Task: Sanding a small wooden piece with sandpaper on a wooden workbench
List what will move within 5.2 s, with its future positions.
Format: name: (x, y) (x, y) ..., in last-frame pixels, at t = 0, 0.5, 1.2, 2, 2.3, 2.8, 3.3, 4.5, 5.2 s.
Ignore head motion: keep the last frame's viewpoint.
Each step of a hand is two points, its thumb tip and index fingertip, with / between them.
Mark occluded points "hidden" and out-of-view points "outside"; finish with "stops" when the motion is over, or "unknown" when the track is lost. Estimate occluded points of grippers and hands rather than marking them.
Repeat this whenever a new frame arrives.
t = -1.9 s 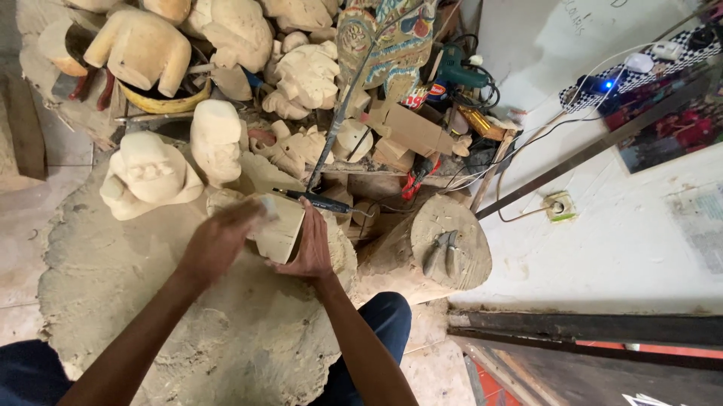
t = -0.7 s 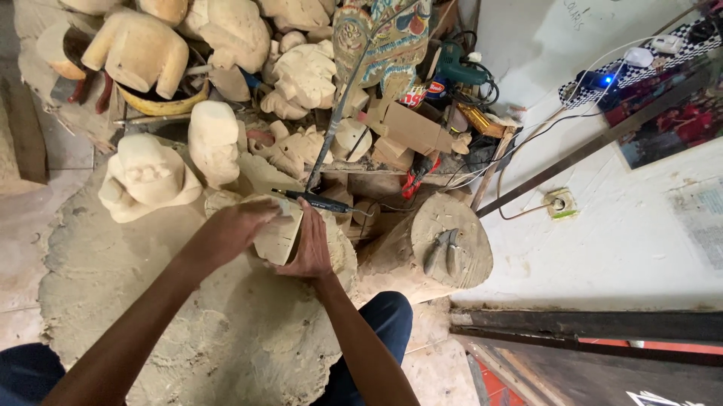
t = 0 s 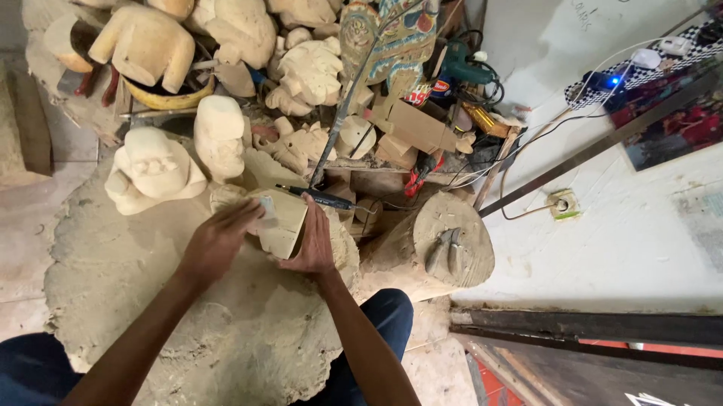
small gray piece of sandpaper: (265, 208) (277, 205) (281, 203) (281, 204) (273, 204) (279, 213) (277, 216) (276, 211) (270, 200)
left hand: (246, 229)/(261, 211) (260, 225)/(278, 213) (264, 219)/(284, 211) (260, 218)/(276, 214) (258, 222)/(271, 211) (259, 232)/(275, 217) (259, 232)/(272, 220) (255, 228)/(269, 218) (255, 221)/(274, 202)

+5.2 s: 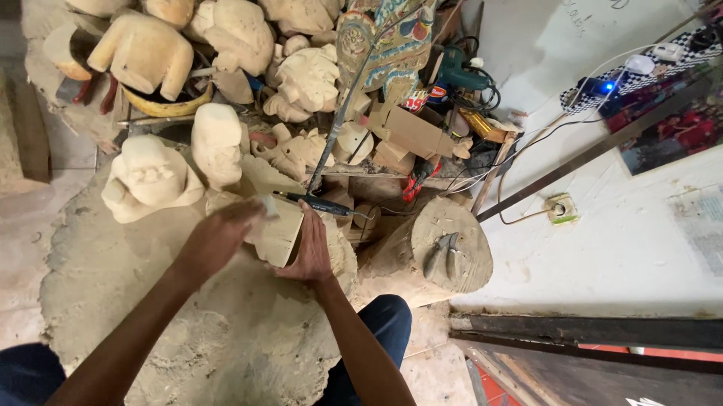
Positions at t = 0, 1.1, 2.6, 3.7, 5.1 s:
small gray piece of sandpaper: (268, 208) (274, 227) (275, 204) (281, 213) (271, 213)
left hand: (253, 229)/(272, 210) (255, 242)/(270, 231) (271, 221)/(285, 219) (265, 225)/(284, 216) (252, 229)/(264, 220)

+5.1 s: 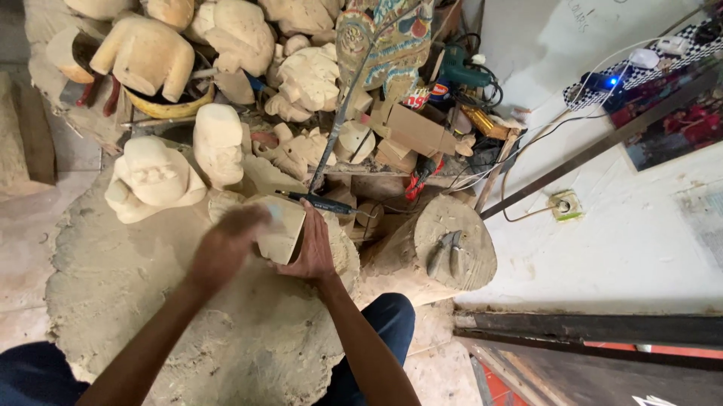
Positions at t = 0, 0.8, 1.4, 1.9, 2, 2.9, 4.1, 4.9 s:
small gray piece of sandpaper: (272, 213) (262, 215) (277, 231) (277, 221) (273, 216) stops
left hand: (253, 230)/(265, 221) (245, 234)/(259, 220) (261, 252)/(273, 240) (259, 238)/(274, 225) (249, 228)/(265, 221) (258, 227)/(274, 220) (270, 227)/(277, 218) (265, 270)/(253, 198)
right hand: (267, 266)/(307, 201) (267, 270)/(308, 203) (265, 270)/(304, 200) (266, 267)/(306, 200) (267, 268)/(307, 200) (267, 268)/(306, 201) (269, 269)/(306, 201) (287, 217)/(287, 214)

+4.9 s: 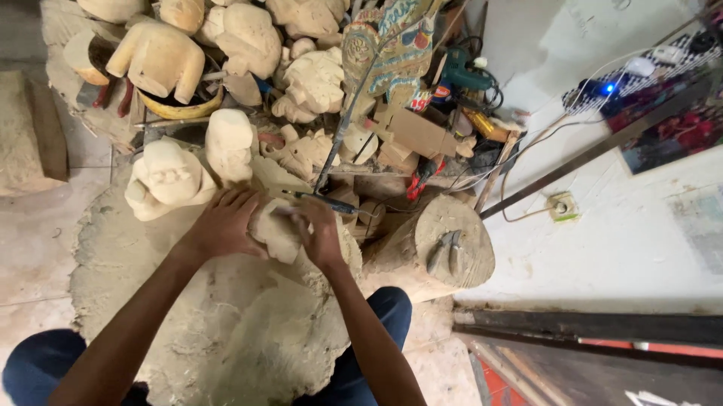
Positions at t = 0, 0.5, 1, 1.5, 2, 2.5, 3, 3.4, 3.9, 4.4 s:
small gray piece of sandpaper: (285, 211) (287, 232) (294, 229) (288, 236) (299, 230) (287, 241) (301, 229) (278, 237) (301, 227) (296, 224)
left hand: (274, 265)/(263, 197) (284, 256)/(260, 209) (293, 270)/(264, 212) (293, 266)/(259, 213) (289, 265)/(263, 217) (285, 259)/(257, 211) (283, 257)/(254, 211) (278, 254)/(248, 209) (281, 254)/(250, 207) (287, 261)/(257, 211)
right hand: (295, 216)/(295, 213) (287, 242)/(288, 232) (291, 239)/(288, 235) (290, 250)/(288, 243) (311, 237)/(302, 232) (295, 244)/(290, 243) (304, 228)/(299, 229) (287, 242)/(281, 242) (300, 228)/(294, 229) (306, 228)/(298, 227)

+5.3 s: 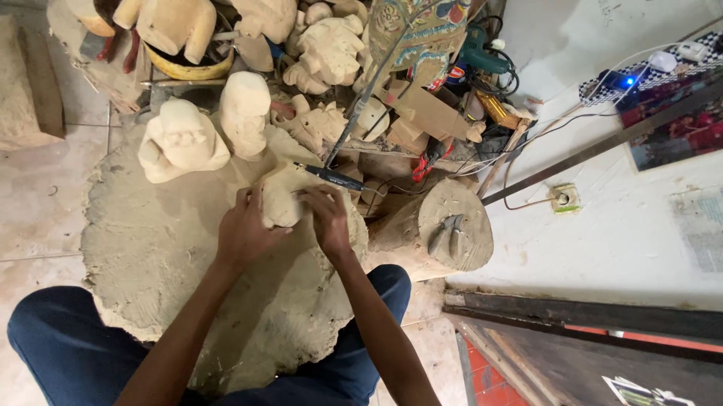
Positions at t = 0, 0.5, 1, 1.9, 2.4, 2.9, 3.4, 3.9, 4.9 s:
small gray piece of sandpaper: (299, 196) (290, 207) (287, 206) hidden hidden (277, 207) (294, 194) (310, 181) (290, 200)
left hand: (290, 232)/(259, 180) (293, 232)/(270, 181) (291, 233)/(274, 183) (294, 234)/(268, 185) (294, 235)/(260, 183) (293, 234)/(268, 188) (295, 233)/(267, 189) (294, 234)/(269, 191) (284, 239)/(261, 187)
right hand: (307, 199)/(299, 195) (293, 209)/(286, 210) (296, 213)/(287, 211) (297, 201)/(288, 197) (288, 206)/(276, 200) (285, 221)/(278, 209) (307, 198)/(295, 191) (321, 189)/(309, 184) (275, 221)/(268, 211)

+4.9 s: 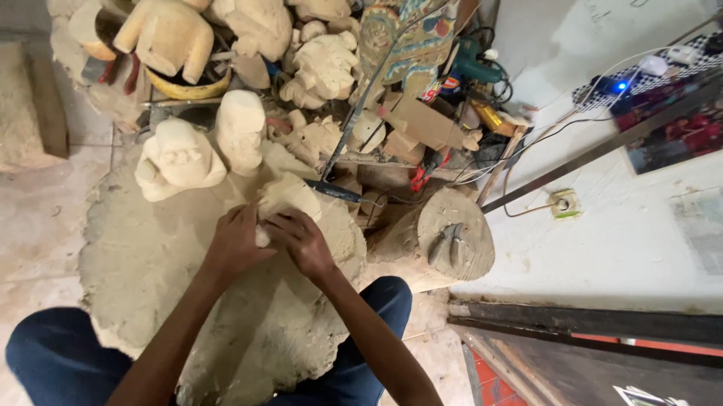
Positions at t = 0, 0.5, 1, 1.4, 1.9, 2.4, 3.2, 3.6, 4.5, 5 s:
small pale wooden carving with flat base: (286, 205) (282, 205) (279, 205) (276, 205) (259, 215) (259, 214) (270, 220) (267, 220) (265, 220) (267, 213)
small gray piece of sandpaper: (286, 213) (276, 223) (292, 216) (303, 209) (300, 205) (282, 208) hidden hidden (272, 219) (283, 205)
left hand: (282, 252)/(258, 201) (273, 248)/(253, 197) (266, 246)/(249, 195) (269, 235)/(244, 189) (272, 229)/(274, 182) (273, 213)/(270, 172) (279, 179)/(284, 167) (278, 178)/(283, 167) (283, 180)/(288, 167) (286, 184)/(279, 166)
right hand: (271, 234)/(265, 225) (281, 231)/(270, 226) (296, 221)/(285, 217) (313, 216)/(307, 209) (309, 210)/(299, 204) (296, 212)/(283, 208) (287, 221)/(278, 222) (289, 221)/(283, 220) (275, 227)/(269, 226) (292, 210)/(283, 205)

